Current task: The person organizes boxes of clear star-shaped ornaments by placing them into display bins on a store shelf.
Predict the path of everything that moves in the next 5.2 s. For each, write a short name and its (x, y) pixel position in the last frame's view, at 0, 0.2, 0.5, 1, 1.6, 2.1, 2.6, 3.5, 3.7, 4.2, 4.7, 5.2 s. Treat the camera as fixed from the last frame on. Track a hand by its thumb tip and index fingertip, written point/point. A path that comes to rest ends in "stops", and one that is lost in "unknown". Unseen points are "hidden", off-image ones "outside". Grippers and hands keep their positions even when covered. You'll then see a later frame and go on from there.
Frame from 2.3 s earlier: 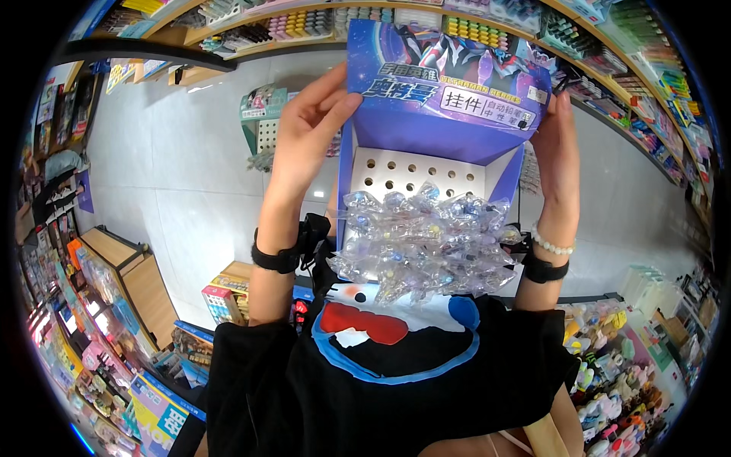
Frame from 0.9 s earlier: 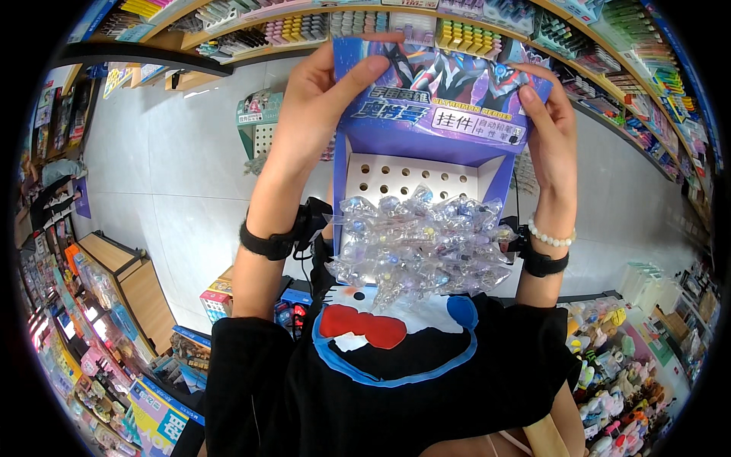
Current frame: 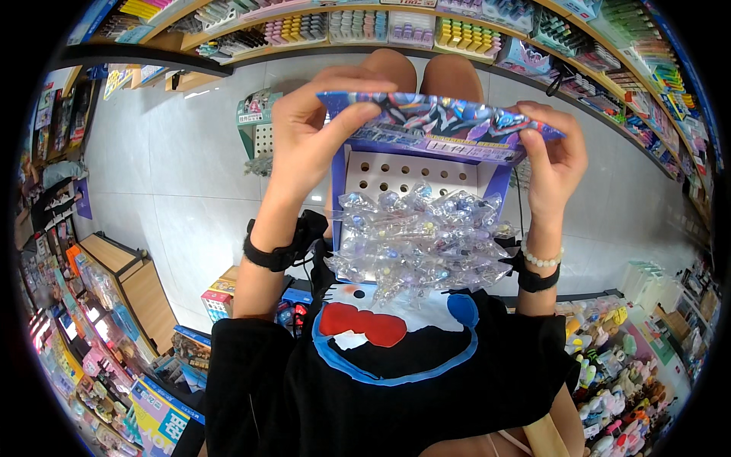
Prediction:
purple Ultraman pen display box: (424, 183) (426, 197) (424, 198) (422, 190) (421, 184) (423, 187) (421, 184) (424, 187) (423, 187) (429, 176) (424, 167) (422, 153)
left hand: (379, 113)/(384, 87) (383, 177)/(377, 147) (372, 180)/(397, 136) (356, 151)/(378, 127) (388, 135)/(397, 97) (454, 99)/(439, 80) (425, 77)/(411, 70) (455, 105)/(440, 90) (455, 112)/(447, 88) (446, 103)/(463, 23) (419, 49)/outside (365, 79)/(357, 44)
right hand: (516, 131)/(523, 110) (505, 172)/(518, 145) (501, 196)/(513, 155) (507, 175)/(511, 145) (501, 164)/(501, 104) (511, 151)/(519, 118) (507, 82)/(492, 82) (475, 83)/(485, 103) (472, 89)/(480, 102) (481, 113)/(490, 44) (482, 72)/(500, 20) (490, 81)/(494, 36)

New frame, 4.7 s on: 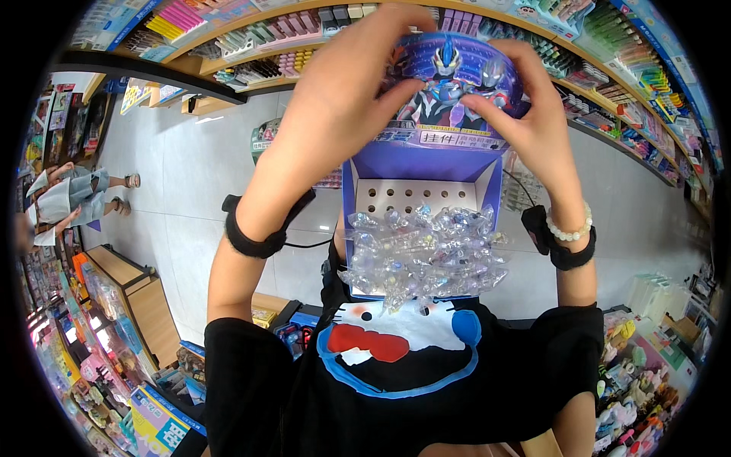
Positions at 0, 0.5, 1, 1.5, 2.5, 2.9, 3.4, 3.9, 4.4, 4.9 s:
left hand: (417, 83)/(423, 28) (373, 110)/(366, 78) (388, 93)/(377, 45) (391, 109)/(381, 83) (381, 100)/(375, 82) (399, 96)/(391, 68) (379, 62)/(385, 36) (397, 62)/(400, 41) (408, 34)/(422, 20) (394, 37)/(409, 29)
right hand: (471, 100)/(483, 52) (480, 107)/(484, 66) (474, 109)/(477, 59) (479, 116)/(481, 88) (463, 120)/(459, 101) (479, 89)/(475, 62) (480, 76)/(470, 65) (468, 70)/(455, 43) (458, 50)/(438, 20) (457, 54)/(437, 28)

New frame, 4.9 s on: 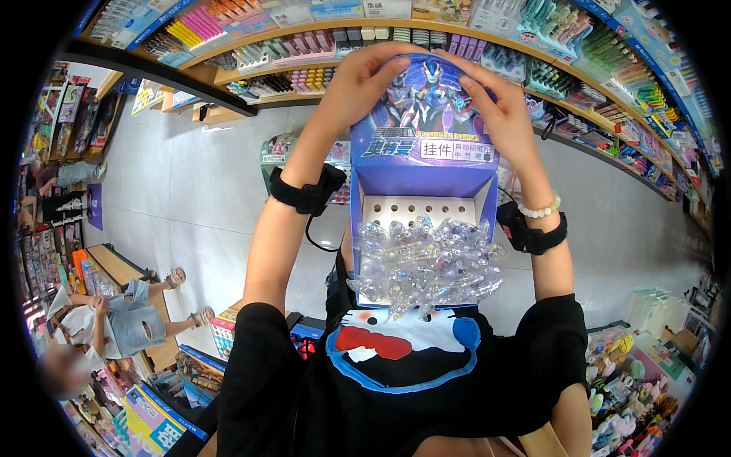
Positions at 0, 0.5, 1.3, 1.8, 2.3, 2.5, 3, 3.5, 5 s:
left hand: (407, 62)/(419, 55) (424, 87)/(422, 74) (401, 133)/(400, 122) (401, 133)/(393, 136) (401, 147)/(394, 131) (400, 137)/(391, 128) (399, 127)/(374, 131) (401, 116)/(397, 105) (413, 120)/(399, 96)
right hand: (463, 80)/(445, 56) (457, 93)/(453, 65) (473, 135)/(466, 118) (468, 131)/(466, 129) (468, 136)/(468, 126) (466, 143)/(465, 137) (462, 134)/(462, 132) (465, 140)/(460, 121) (452, 127)/(454, 113)

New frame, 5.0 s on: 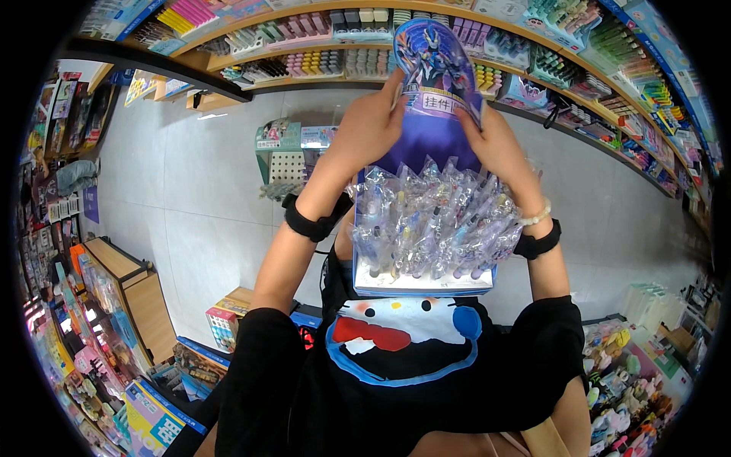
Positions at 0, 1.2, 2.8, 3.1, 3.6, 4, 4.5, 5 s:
left hand: (413, 104)/(398, 79) (410, 91)/(411, 55) (396, 60)/(396, 42) (393, 95)/(387, 84) (365, 99)/(373, 88) (374, 119)/(370, 88) (372, 151)/(368, 116) (369, 124)/(363, 110)
right hand: (454, 112)/(456, 98) (478, 86)/(484, 52) (488, 61)/(472, 73) (476, 86)/(465, 85) (485, 114)/(473, 103) (497, 134)/(484, 110) (493, 155)/(490, 133) (493, 136)/(491, 122)

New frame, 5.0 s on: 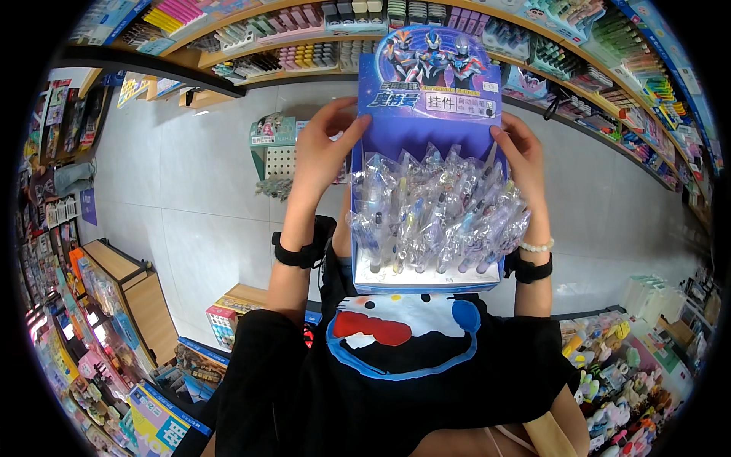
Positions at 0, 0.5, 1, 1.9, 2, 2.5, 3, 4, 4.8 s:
left hand: (364, 119)/(358, 104) (361, 127)/(348, 120) (360, 132)/(355, 123) (361, 146)/(358, 118) (357, 148)/(357, 118) (372, 162)/(358, 114) (361, 160)/(357, 105) (364, 119)/(360, 64) (373, 113)/(365, 94)
right hand: (493, 130)/(491, 115) (494, 130)/(496, 109) (500, 137)/(504, 111) (500, 151)/(506, 116) (500, 153)/(505, 118) (485, 160)/(492, 146) (495, 165)/(498, 144) (495, 134)/(497, 102) (492, 129)/(484, 123)

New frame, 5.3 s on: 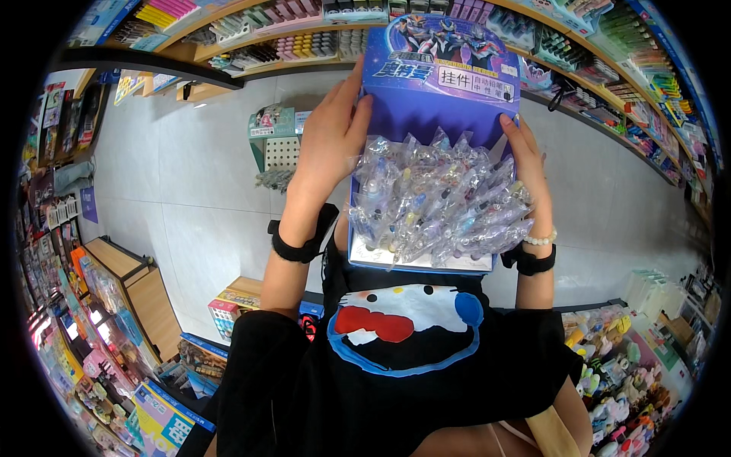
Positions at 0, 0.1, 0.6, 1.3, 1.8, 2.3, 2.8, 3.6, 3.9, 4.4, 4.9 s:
left hand: (370, 98)/(365, 68) (369, 101)/(366, 70) (364, 100)/(365, 79) (367, 107)/(372, 92) (360, 117)/(360, 105) (357, 115)/(357, 103) (356, 119)/(357, 105) (353, 119)/(356, 103) (353, 120)/(356, 104) (352, 126)/(357, 111) (352, 129)/(355, 113)
right hand: (506, 114)/(491, 104) (505, 114)/(497, 96) (510, 113)/(517, 85) (507, 121)/(491, 107) (510, 124)/(490, 114) (510, 120)/(488, 113) (508, 122)/(488, 118) (508, 121)/(488, 121) (508, 122)/(488, 120) (509, 132)/(493, 123) (509, 134)/(493, 125)

